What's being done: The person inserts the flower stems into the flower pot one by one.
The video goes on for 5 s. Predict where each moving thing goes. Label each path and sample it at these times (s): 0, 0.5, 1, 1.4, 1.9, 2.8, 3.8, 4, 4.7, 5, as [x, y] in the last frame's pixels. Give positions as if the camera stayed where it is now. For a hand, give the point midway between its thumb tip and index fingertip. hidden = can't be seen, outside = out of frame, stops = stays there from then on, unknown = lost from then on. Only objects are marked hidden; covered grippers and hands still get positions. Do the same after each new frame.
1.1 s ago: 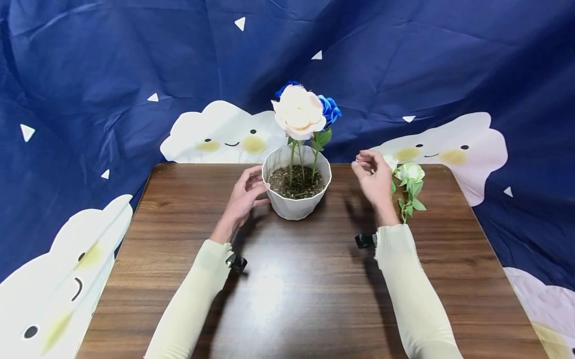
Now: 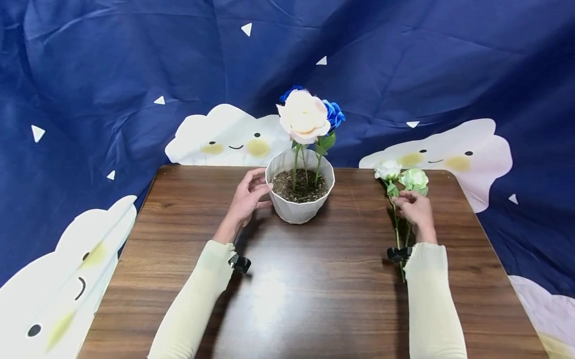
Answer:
white rose with stem: [392, 190] [393, 192] [393, 193] [393, 188] [399, 183] [412, 174] [421, 147] [423, 139] [423, 118] [419, 111]
right hand: [401, 195] [402, 202] [399, 207] [400, 203] [403, 195] [411, 186] [415, 160] [415, 153] [413, 135] [405, 130]

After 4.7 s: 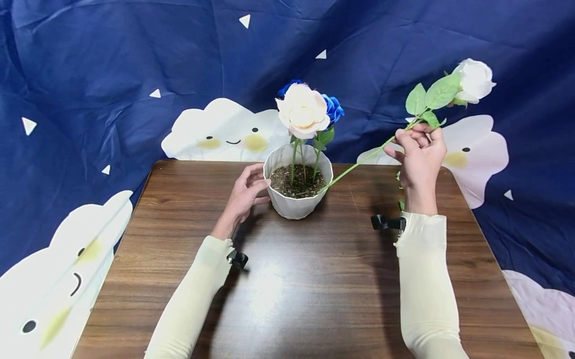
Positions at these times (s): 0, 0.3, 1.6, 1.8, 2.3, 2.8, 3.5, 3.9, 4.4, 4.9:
white rose with stem: [424, 114] [420, 106] [349, 114] [346, 118] [332, 125] [328, 130] [327, 136] [325, 134] [336, 135] [336, 135]
right hand: [412, 131] [404, 126] [344, 133] [342, 137] [330, 143] [329, 144] [329, 149] [327, 150] [346, 162] [381, 163]

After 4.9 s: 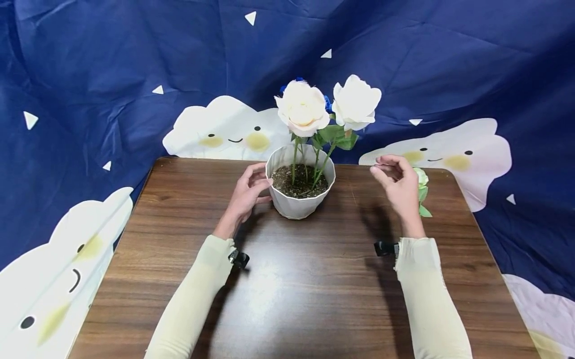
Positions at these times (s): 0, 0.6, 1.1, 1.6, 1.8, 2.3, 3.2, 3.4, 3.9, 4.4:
pale green rose with stem: [422, 199] [422, 199] [422, 199] [422, 199] [416, 209] [416, 208] [421, 205] [428, 198] [441, 183] [444, 170]
right hand: [383, 164] [414, 174] [431, 186] [427, 207] [420, 209] [423, 207] [417, 215] [421, 207] [430, 192] [432, 179]

